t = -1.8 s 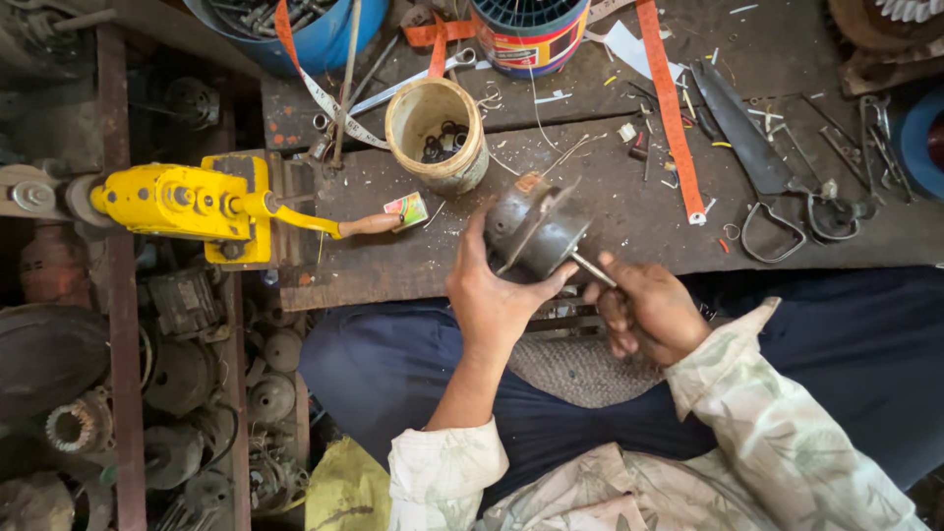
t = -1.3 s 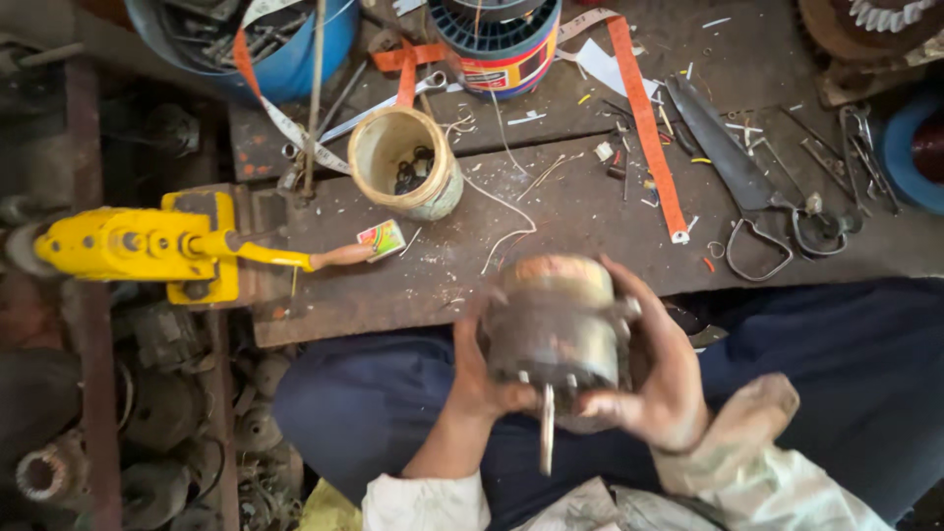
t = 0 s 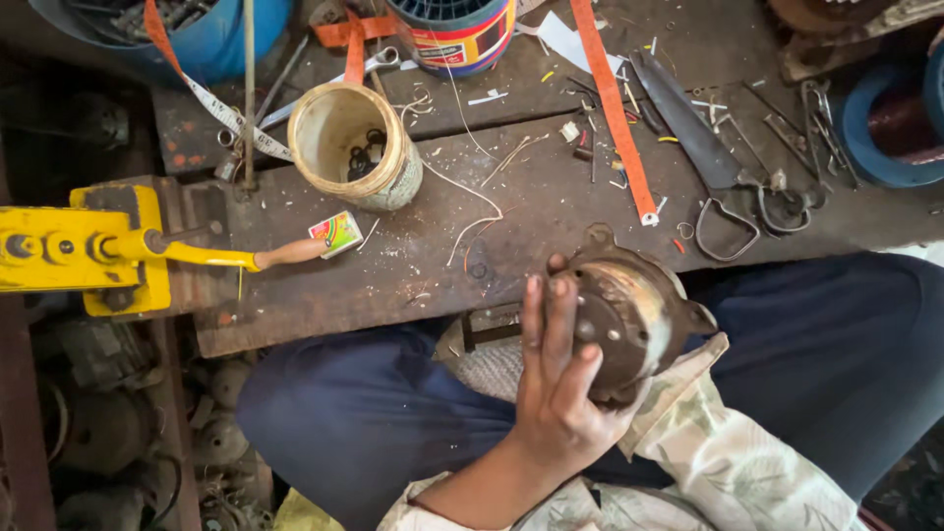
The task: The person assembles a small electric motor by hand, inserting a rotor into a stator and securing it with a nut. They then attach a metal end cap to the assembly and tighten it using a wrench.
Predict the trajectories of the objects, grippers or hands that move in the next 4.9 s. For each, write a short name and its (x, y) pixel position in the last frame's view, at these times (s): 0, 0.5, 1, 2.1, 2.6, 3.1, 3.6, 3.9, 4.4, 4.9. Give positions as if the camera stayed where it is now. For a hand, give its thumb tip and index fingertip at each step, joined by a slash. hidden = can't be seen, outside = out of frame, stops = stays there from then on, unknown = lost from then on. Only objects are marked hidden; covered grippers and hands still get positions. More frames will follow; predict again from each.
small electric motor: (627, 322) (634, 321) (559, 307) (573, 314) (575, 314) (577, 314) (584, 315) (583, 322) stops
left hand: (665, 366)/(591, 340) (633, 389)/(600, 359) (469, 321)/(495, 272) (502, 319)/(506, 286) (491, 322)/(507, 292) (494, 325)/(508, 293) (494, 326)/(505, 296) (499, 327)/(505, 294) stops
right hand: (671, 303)/(580, 276) (628, 345)/(592, 281) (529, 363)/(663, 279) (553, 383)/(675, 310) (538, 389)/(694, 333) (535, 391)/(671, 304) (603, 437)/(692, 264) (555, 430)/(650, 290) (550, 411)/(646, 289) (627, 430)/(675, 247)

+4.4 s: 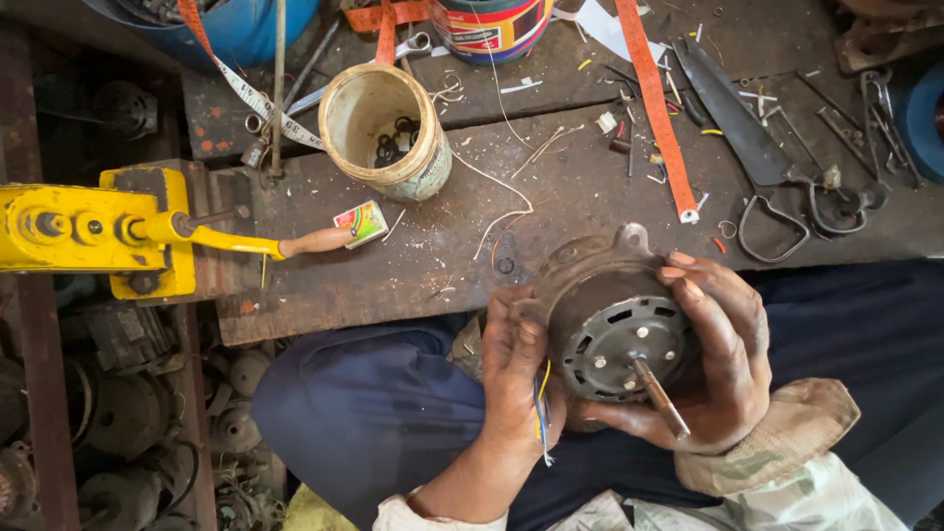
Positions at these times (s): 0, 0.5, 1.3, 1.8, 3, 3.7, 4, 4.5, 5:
small electric motor: (612, 320) (614, 317) (615, 314) (526, 244) (513, 233) stops
long thin bolt: (844, 142) (844, 142) (844, 142) hidden (755, 182) (637, 222) (634, 218) (709, 176) (775, 139)
left hand: (523, 325)/(531, 288) (523, 325)/(528, 289) (620, 366)/(580, 267) (574, 278)/(473, 214) (551, 258)/(461, 203) (554, 262)/(457, 206) (553, 262)/(456, 206) (553, 263)/(456, 201) (543, 269)/(459, 200)
right hand: (577, 407)/(686, 281) (666, 429)/(717, 237) (661, 366)/(681, 237) (865, 159)/(882, 139) (837, 150)/(855, 136) (706, 225)/(731, 221) (701, 221)/(728, 213) (794, 145)/(813, 146) (922, 118)/(931, 108)

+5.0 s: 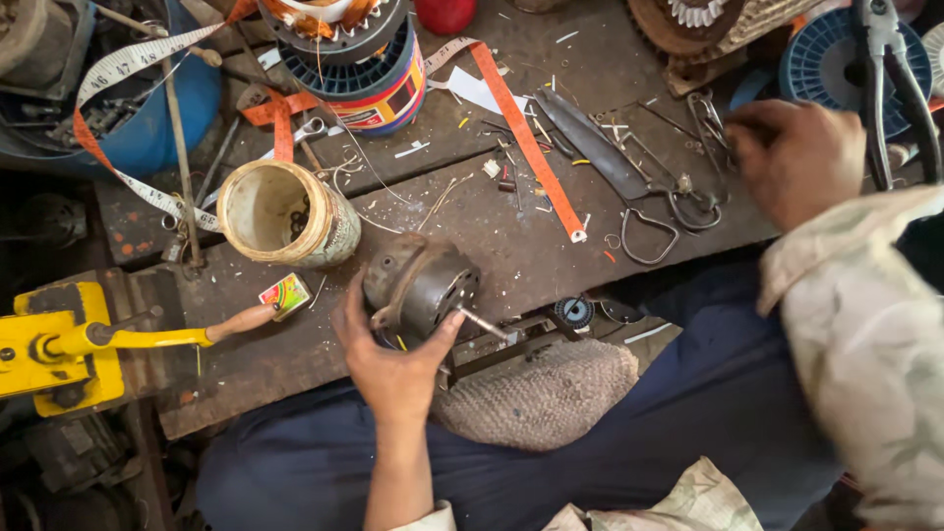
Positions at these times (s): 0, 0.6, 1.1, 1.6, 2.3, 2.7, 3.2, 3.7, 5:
small electric motor: (420, 288) (418, 280) (415, 284) (415, 295) (412, 295) (413, 295) (416, 294) (421, 298) (537, 330)
long thin bolt: (670, 122) hidden hidden (483, 287) (468, 296) (471, 294) (471, 298) (472, 294) hidden
left hand: (458, 315)/(367, 269) (444, 318)/(358, 247) (443, 322)/(354, 259) (458, 324)/(363, 267) (458, 325)/(359, 269) (457, 327)/(363, 268) (464, 325)/(360, 264) (461, 329)/(370, 265) (563, 382)/(485, 307)
right hand: (728, 132)/(733, 123) (666, 120)/(684, 120) (610, 191)/(605, 193) (524, 294)/(513, 279) (486, 317)/(480, 297) (463, 303)/(475, 278) (500, 325)/(491, 307) (480, 298)/(490, 284) (592, 280)/(567, 289)

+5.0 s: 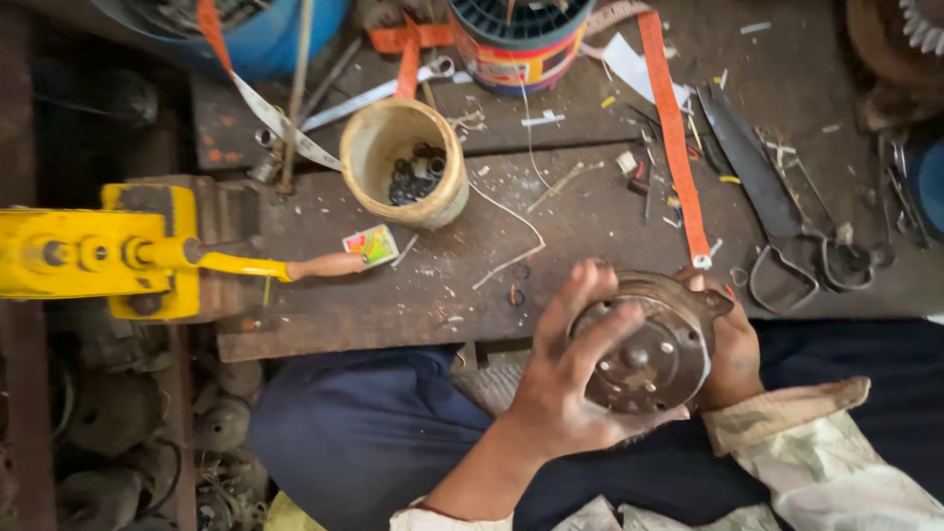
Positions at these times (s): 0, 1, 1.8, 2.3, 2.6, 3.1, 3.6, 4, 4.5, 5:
small electric motor: (646, 342) (636, 334) (626, 324) (630, 323) (636, 374) (566, 282) (567, 269) (571, 273) (571, 265) (578, 263)
left hand: (683, 417)/(630, 319) (650, 398)/(646, 283) (635, 382)/(622, 274) (642, 410)/(594, 309) (623, 430)/(635, 270) (593, 323)/(541, 226) (583, 321)/(541, 213) (590, 335)/(539, 211) (598, 328)/(527, 198) (606, 310)/(530, 212)
right hand: (706, 297)/(674, 300) (698, 309)/(680, 300) (684, 356)/(668, 315) (607, 380)/(673, 273) (671, 427)/(634, 291) (943, 193)/outside (905, 198)/(913, 191) (897, 201)/(912, 200) (894, 197)/(907, 194) (824, 267)/(838, 264)

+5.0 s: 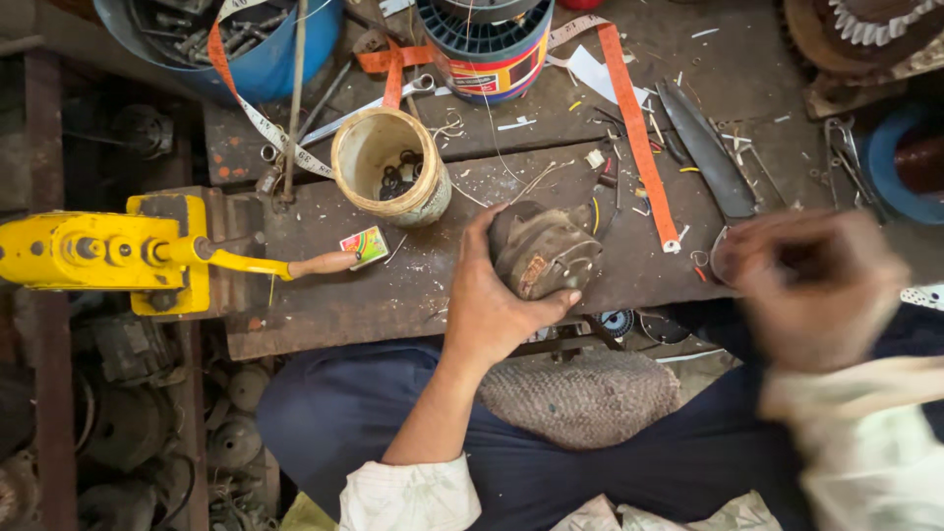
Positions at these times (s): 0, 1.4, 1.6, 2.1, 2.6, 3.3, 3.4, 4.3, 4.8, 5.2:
small electric motor: (543, 254) (539, 251) (536, 250) (518, 258) (525, 257) (537, 262) (538, 262) (561, 269) (553, 266) (554, 264)
left hand: (569, 297)/(498, 209) (571, 294)/(501, 200) (569, 299)/(492, 203) (558, 294)/(473, 215) (568, 290)/(469, 220) (575, 291)/(477, 223) (574, 292)/(479, 224) (584, 298)/(514, 230) (585, 297)/(495, 231) (579, 293)/(501, 233)
right hand: (761, 249)/(773, 246) (855, 178)/(851, 160) (843, 174)/(850, 174) (626, 277)/(633, 260) (579, 291)/(591, 274) (593, 282)/(603, 279) (598, 274)/(601, 279) (611, 296)/(622, 275) (614, 294)/(617, 293) (607, 264)/(600, 297)

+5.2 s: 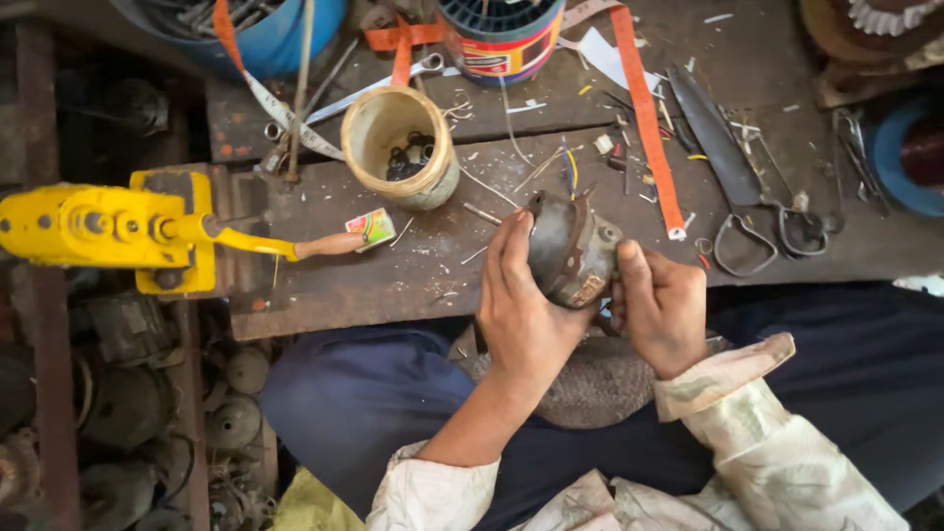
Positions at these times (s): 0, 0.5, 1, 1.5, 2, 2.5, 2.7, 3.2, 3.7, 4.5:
small electric motor: (572, 251) (568, 255) (560, 255) (556, 253) (542, 249) (515, 255) (512, 255) (545, 266) (546, 242) (550, 247)
long thin bolt: (838, 165) (838, 165) (838, 165) (838, 165) hidden hidden hidden hidden hidden (634, 233)
left hand: (595, 281)/(520, 217) (596, 285)/(510, 220) (590, 284)/(501, 222) (587, 283)/(501, 221) (551, 303)/(502, 196) (495, 308)/(479, 195) (496, 330)/(473, 201) (556, 315)/(532, 209) (554, 288)/(529, 167) (586, 284)/(522, 186)
right hand: (623, 251)/(614, 286) (614, 255)/(610, 279) (608, 270)/(615, 282) (600, 260)/(604, 294) (863, 165)/(878, 173) (853, 163)/(871, 169) (854, 162)/(870, 163) (858, 153)/(898, 141) (857, 177)/(889, 109) (661, 214)/(685, 156)

